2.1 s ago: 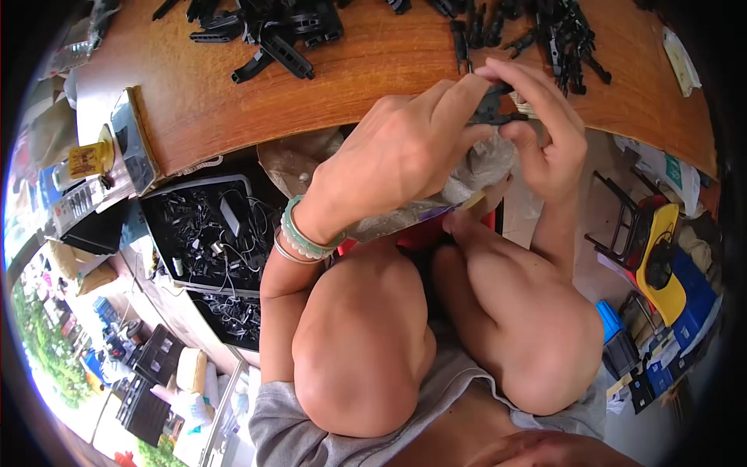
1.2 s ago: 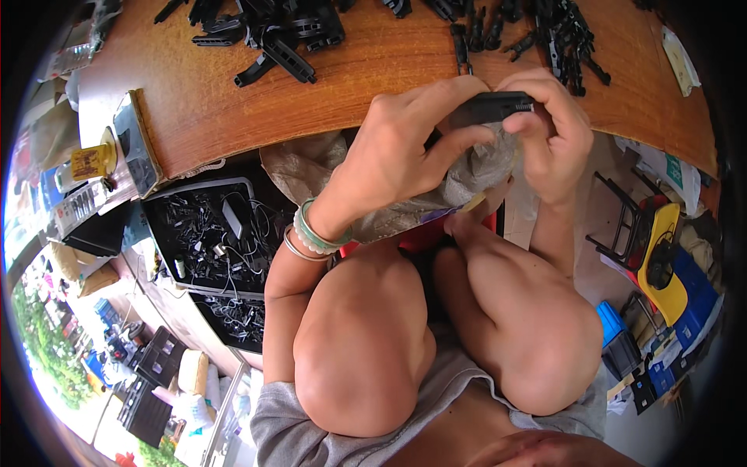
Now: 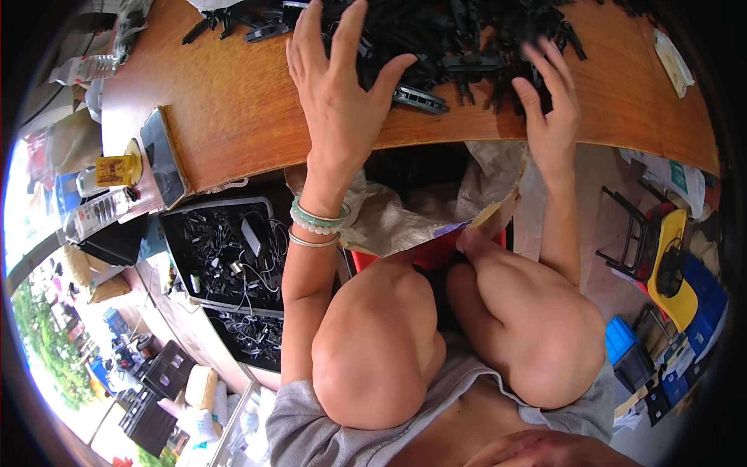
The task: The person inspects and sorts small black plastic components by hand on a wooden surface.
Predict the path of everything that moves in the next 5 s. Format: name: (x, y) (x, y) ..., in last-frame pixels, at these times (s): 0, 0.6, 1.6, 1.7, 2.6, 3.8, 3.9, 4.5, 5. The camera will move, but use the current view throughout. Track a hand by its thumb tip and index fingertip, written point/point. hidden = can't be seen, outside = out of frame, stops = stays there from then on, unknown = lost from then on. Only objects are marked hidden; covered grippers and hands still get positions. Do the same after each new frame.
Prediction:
black plastic housing: hidden hidden (484, 120) (484, 123) (489, 145) hidden hidden hidden hidden
thin black plastic lever: hidden (563, 5) (493, 140) (496, 142) (511, 149) hidden hidden hidden hidden
black plastic housing: hidden hidden hidden hidden hidden (484, 106) (486, 112) (482, 142) (482, 140)
thin black plastic lever: hidden hidden hidden hidden hidden (503, 130) (505, 132) (513, 153) hidden
left hand: (411, 54)/(373, 1) (380, 15)/outside (466, 115)/(477, 104) (469, 128)/(474, 115) (480, 156)/(488, 122) (462, 98)/(471, 88) (476, 113)/(476, 99) (484, 159)/(489, 118) (486, 148)/(484, 110)
right hand: (512, 78)/(523, 48) (572, 13)/(567, 1) (495, 142)/(500, 124) (494, 143)/(500, 127) (502, 151)/(505, 131) (505, 138)/(506, 102) (505, 138)/(507, 112) (503, 145)/(510, 113) (496, 148)/(499, 119)

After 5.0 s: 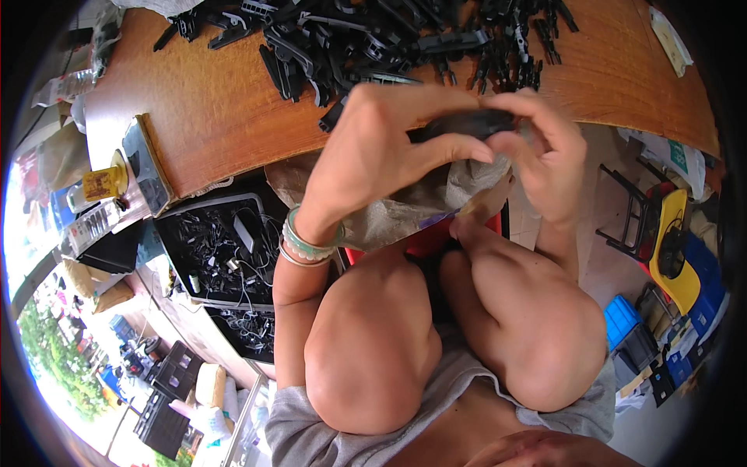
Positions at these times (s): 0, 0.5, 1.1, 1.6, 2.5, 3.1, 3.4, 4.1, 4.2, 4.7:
black plastic housing: hidden (450, 12) (460, 92) (468, 114) hidden hidden hidden hidden hidden hidden
thin black plastic lever: hidden (559, 46) (464, 125) (497, 128) hidden hidden hidden hidden hidden hidden
black plastic housing: (391, 78) (391, 78) (391, 78) (391, 78) (402, 87) (452, 70) (461, 94) (471, 119) (469, 116) hidden
thin black plastic lever: hidden hidden hidden hidden (523, 86) (483, 103) (489, 108) (501, 120) (499, 118) hidden
left hand: (471, 133)/(468, 92) (443, 39)/(436, 27) (449, 76)/(451, 94) (466, 143)/(466, 98) (382, 103)/(381, 88) (436, 85)/(437, 67) (459, 118)/(461, 74) (461, 134)/(470, 95) (461, 140)/(463, 100) (319, 14)/(327, 1)
right hand: (484, 133)/(486, 101) (548, 40)/(552, 32) (491, 127)/(467, 107) (490, 124)/(500, 87) (500, 77)/(509, 67) (490, 106)/(486, 71) (487, 113)/(486, 90) (481, 126)/(493, 95) (478, 126)/(488, 94) (496, 63)/(490, 53)

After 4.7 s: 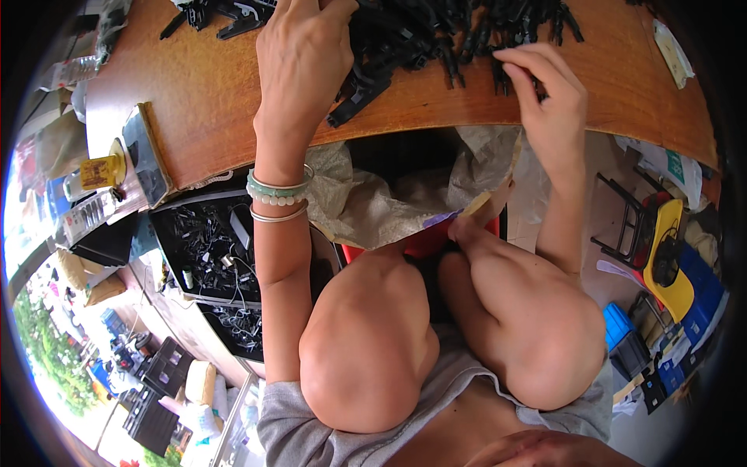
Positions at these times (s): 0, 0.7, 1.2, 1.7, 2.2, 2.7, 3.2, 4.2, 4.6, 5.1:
black plastic housing: hidden (384, 36) (479, 97) (480, 120) (480, 125) (473, 123) hidden hidden hidden hidden
thin black plastic lever: hidden hidden (493, 118) (506, 134) (508, 136) (503, 127) hidden hidden hidden hidden
black plastic housing: hidden hidden hidden hidden hidden hidden hidden (491, 94) (490, 126) (489, 128)
thin black plastic lever: hidden hidden hidden hidden hidden hidden hidden (510, 117) (512, 141) (511, 136)
left hand: (336, 8)/outside (362, 54)/(357, 37) (462, 124)/(466, 92) (474, 149)/(475, 103) (476, 151)/(472, 115) (467, 144)/(458, 115) (378, 24)/(395, 2) (479, 106)/(487, 81) (482, 152)/(495, 103) (476, 150)/(491, 108)
right hand: (507, 68)/(502, 58) (468, 81)/(468, 72) (497, 119)/(502, 103) (485, 138)/(503, 86) (487, 145)/(500, 93) (478, 139)/(487, 105) (560, 83)/(557, 75) (516, 128)/(518, 107) (497, 141)/(516, 100) (495, 136)/(509, 107)

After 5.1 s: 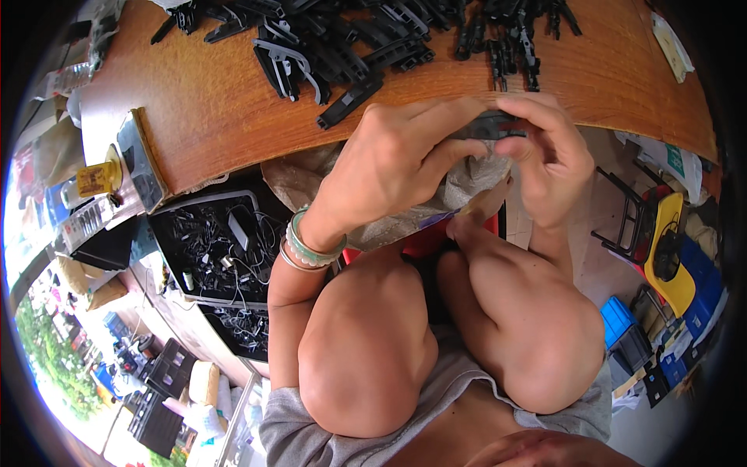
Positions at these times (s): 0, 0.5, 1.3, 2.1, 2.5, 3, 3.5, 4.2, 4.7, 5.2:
black plastic housing: hidden hidden (364, 36) (480, 96) (479, 115) (480, 126) hidden hidden hidden hidden
thin black plastic lever: hidden hidden hidden (491, 122) (498, 135) (504, 132) hidden hidden hidden hidden
black plastic housing: (350, 102) (350, 102) (350, 102) (350, 102) (350, 102) (350, 102) (352, 94) (454, 113) (466, 134) (464, 138)
thin black plastic lever: hidden hidden (533, 81) (533, 81) (533, 81) (533, 81) (554, 92) (478, 133) (494, 148) (491, 139)
left hand: (470, 149)/(485, 105) (471, 158)/(473, 108) (384, 29)/outside (453, 87)/(471, 75) (468, 152)/(470, 99) (475, 154)/(478, 107) (350, 109)/(341, 97) (454, 135)/(452, 103) (461, 155)/(467, 113) (451, 154)/(460, 119)
right hand: (490, 134)/(504, 104) (491, 134)/(494, 108) (540, 43)/(549, 38) (501, 126)/(505, 112) (498, 127)/(513, 95) (490, 131)/(504, 99) (552, 101)/(560, 94) (473, 139)/(481, 121) (479, 140)/(499, 100) (476, 143)/(485, 116)

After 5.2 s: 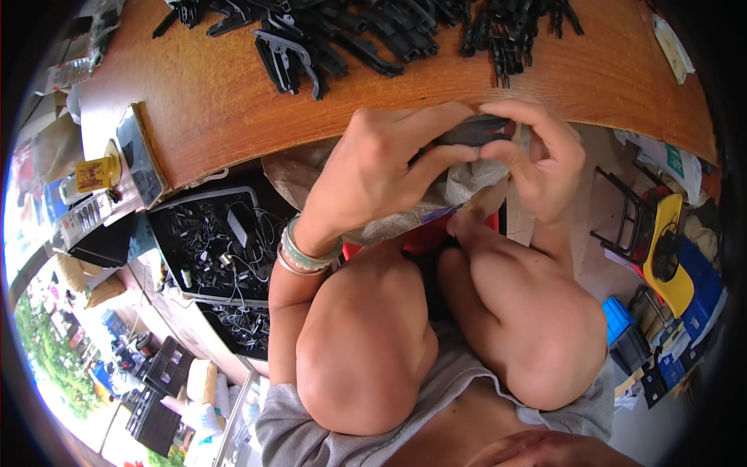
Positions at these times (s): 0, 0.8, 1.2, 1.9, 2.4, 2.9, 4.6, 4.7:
black plastic housing: hidden (358, 64) (447, 89) (474, 122) hidden hidden hidden hidden
thin black plastic lever: hidden (543, 86) (490, 125) (500, 128) hidden hidden hidden hidden
black plastic housing: hidden hidden hidden hidden hidden (397, 62) (480, 113) (480, 113)
thin black plastic lever: hidden hidden hidden hidden hidden (487, 50) (508, 116) (508, 116)
left hand: (455, 149)/(465, 114) (367, 75)/(345, 81) (430, 103)/(428, 87) (466, 146)/(468, 109) (423, 103)/(417, 87) (409, 68)/(377, 62) (467, 133)/(473, 94) (466, 132)/(472, 93)
right hand: (480, 139)/(489, 112) (525, 83)/(527, 75) (474, 138)/(479, 116) (483, 128)/(488, 98) (491, 98)/(486, 79) (501, 48)/(501, 38) (483, 120)/(501, 96) (482, 119)/(500, 96)

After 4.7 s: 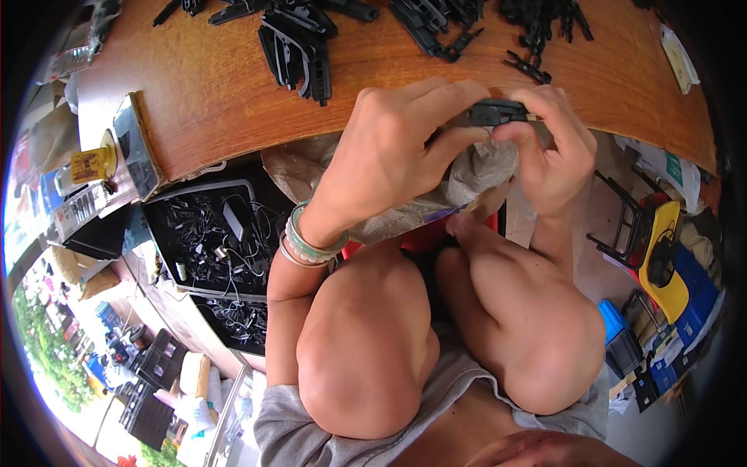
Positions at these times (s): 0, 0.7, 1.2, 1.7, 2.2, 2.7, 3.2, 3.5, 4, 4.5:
black plastic housing: hidden (393, 17) (450, 73) (478, 99) (490, 109) (495, 131) (491, 123) (488, 125) hidden hidden
thin black plastic lever: (528, 69) (528, 72) (510, 96) (497, 123) (503, 125) (514, 133) hidden hidden hidden hidden
black plastic housing: hidden hidden hidden hidden hidden hidden hidden hidden (425, 23) (455, 49)
thin black plastic lever: (461, 44) (461, 44) (461, 44) (461, 44) (461, 44) (461, 44) (461, 44) (461, 44) (467, 65) (504, 107)
left hand: (473, 132)/(481, 94) (418, 37)/(387, 39) (443, 85)/(419, 76) (467, 95)/(468, 90) (475, 138)/(485, 91) (480, 153)/(490, 115) (484, 144)/(488, 101) (465, 111)/(457, 85) (416, 27)/(421, 9) (463, 51)/(457, 41)
right hand: (489, 119)/(508, 97) (516, 75)/(531, 65) (518, 98)/(519, 64) (503, 131)/(501, 115) (505, 132)/(509, 111) (491, 139)/(502, 106) (493, 125)/(503, 103) (489, 134)/(488, 117) (494, 65)/(489, 55) (514, 116)/(513, 94)

